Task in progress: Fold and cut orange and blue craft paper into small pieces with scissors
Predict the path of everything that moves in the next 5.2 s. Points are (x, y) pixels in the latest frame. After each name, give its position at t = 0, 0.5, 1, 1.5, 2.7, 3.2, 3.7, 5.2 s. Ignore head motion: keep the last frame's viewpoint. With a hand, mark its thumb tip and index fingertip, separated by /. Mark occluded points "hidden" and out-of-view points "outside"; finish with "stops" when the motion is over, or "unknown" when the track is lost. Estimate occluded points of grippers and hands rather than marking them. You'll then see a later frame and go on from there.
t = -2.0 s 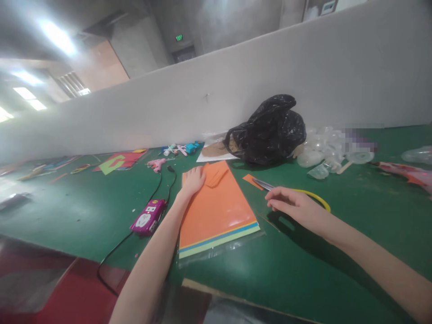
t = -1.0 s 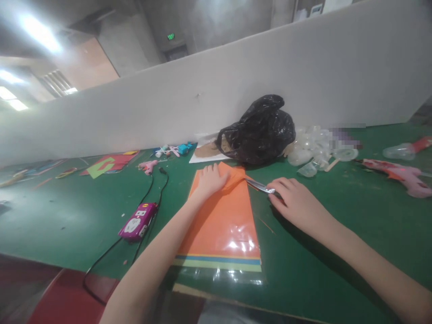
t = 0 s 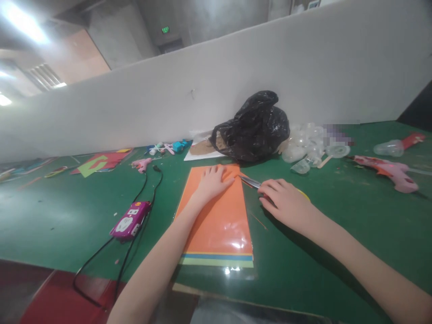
small folded orange paper pieces: (227, 177) (225, 179) (218, 183) (213, 186) (206, 164) (206, 161) (206, 159) (204, 162)
left hand: (233, 178)/(227, 172) (229, 178)/(223, 178) (218, 176)/(217, 175) (220, 180)/(209, 167) (200, 165)/(192, 152) unknown
right hand: (263, 197)/(260, 196) (263, 198)/(260, 198) (262, 199)/(261, 199) (261, 201)/(260, 200) (261, 201)/(261, 201) (262, 200)/(261, 201) (262, 201)/(262, 202) (252, 208)/(250, 208)

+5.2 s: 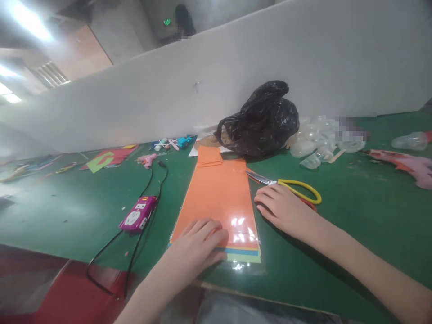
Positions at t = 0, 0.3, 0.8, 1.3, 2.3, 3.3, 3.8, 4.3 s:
blue craft paper sheet: hidden (239, 250) (237, 246) (227, 248) (212, 273) hidden hidden (178, 248)
left hand: (225, 255)/(226, 243) (220, 246)/(224, 246) (218, 252)/(222, 246) (216, 261)/(220, 253) (208, 298)/(218, 284) unknown
right hand: (259, 203)/(256, 204) (259, 204)/(256, 205) (246, 231)/(242, 217) (246, 247)/(241, 226) (243, 259)/(236, 244) (245, 260)/(231, 240) (242, 263)/(230, 239) (252, 211)/(245, 208)

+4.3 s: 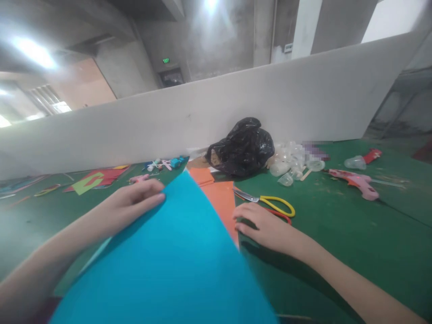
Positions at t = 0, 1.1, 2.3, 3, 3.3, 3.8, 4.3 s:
blue craft paper sheet: (172, 261) (215, 244) (213, 222) (223, 264) (222, 268) (220, 269) (219, 266)
left hand: (154, 205)/(153, 204) (186, 196)/(187, 197) (199, 207)/(199, 203) (215, 245)/(216, 234) (213, 245)/(216, 236) (236, 240)/(236, 222) (231, 234)/(234, 222)
right hand: (237, 226)/(232, 224) (239, 245)/(232, 246) (241, 236)/(234, 242) (241, 233)/(233, 224) (238, 236)/(234, 226) (241, 235)/(241, 227) (249, 234)/(256, 236)

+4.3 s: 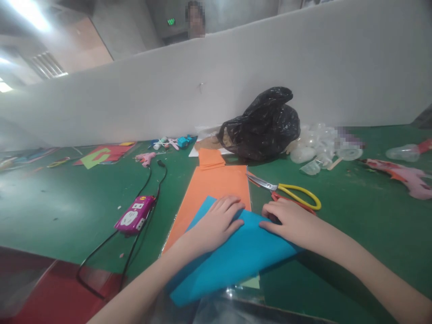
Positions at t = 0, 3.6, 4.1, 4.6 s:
blue craft paper sheet: (229, 252) (239, 241) (246, 237) (283, 211)
left hand: (244, 222)/(247, 209) (238, 213)/(243, 206) (243, 203)/(247, 209) (268, 174)/(270, 177)

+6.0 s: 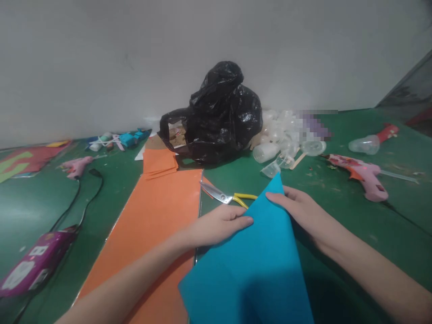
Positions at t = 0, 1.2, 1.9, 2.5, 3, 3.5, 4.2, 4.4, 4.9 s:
blue craft paper sheet: (253, 265) (256, 268) (256, 268) (255, 271) (295, 273) (310, 277) (300, 278) (300, 279) (299, 282)
left hand: (259, 217)/(241, 231) (257, 215)/(245, 231) (257, 215)/(244, 229) (258, 218)/(243, 233) (278, 249)/(252, 264) (289, 291)/(284, 314) (285, 246)/(256, 265) (283, 250)/(251, 268) (281, 251)/(252, 267)

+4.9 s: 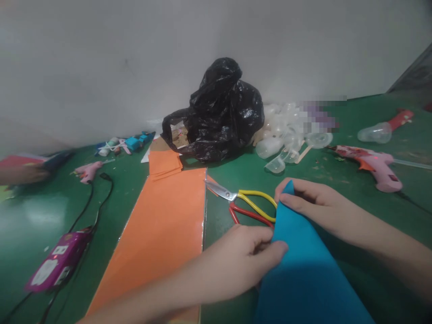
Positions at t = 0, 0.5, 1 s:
left hand: (287, 245)/(258, 262) (285, 247)/(264, 265) (293, 258)/(256, 271)
right hand: (276, 192)/(281, 206) (271, 201)/(279, 211) (270, 205)/(276, 212)

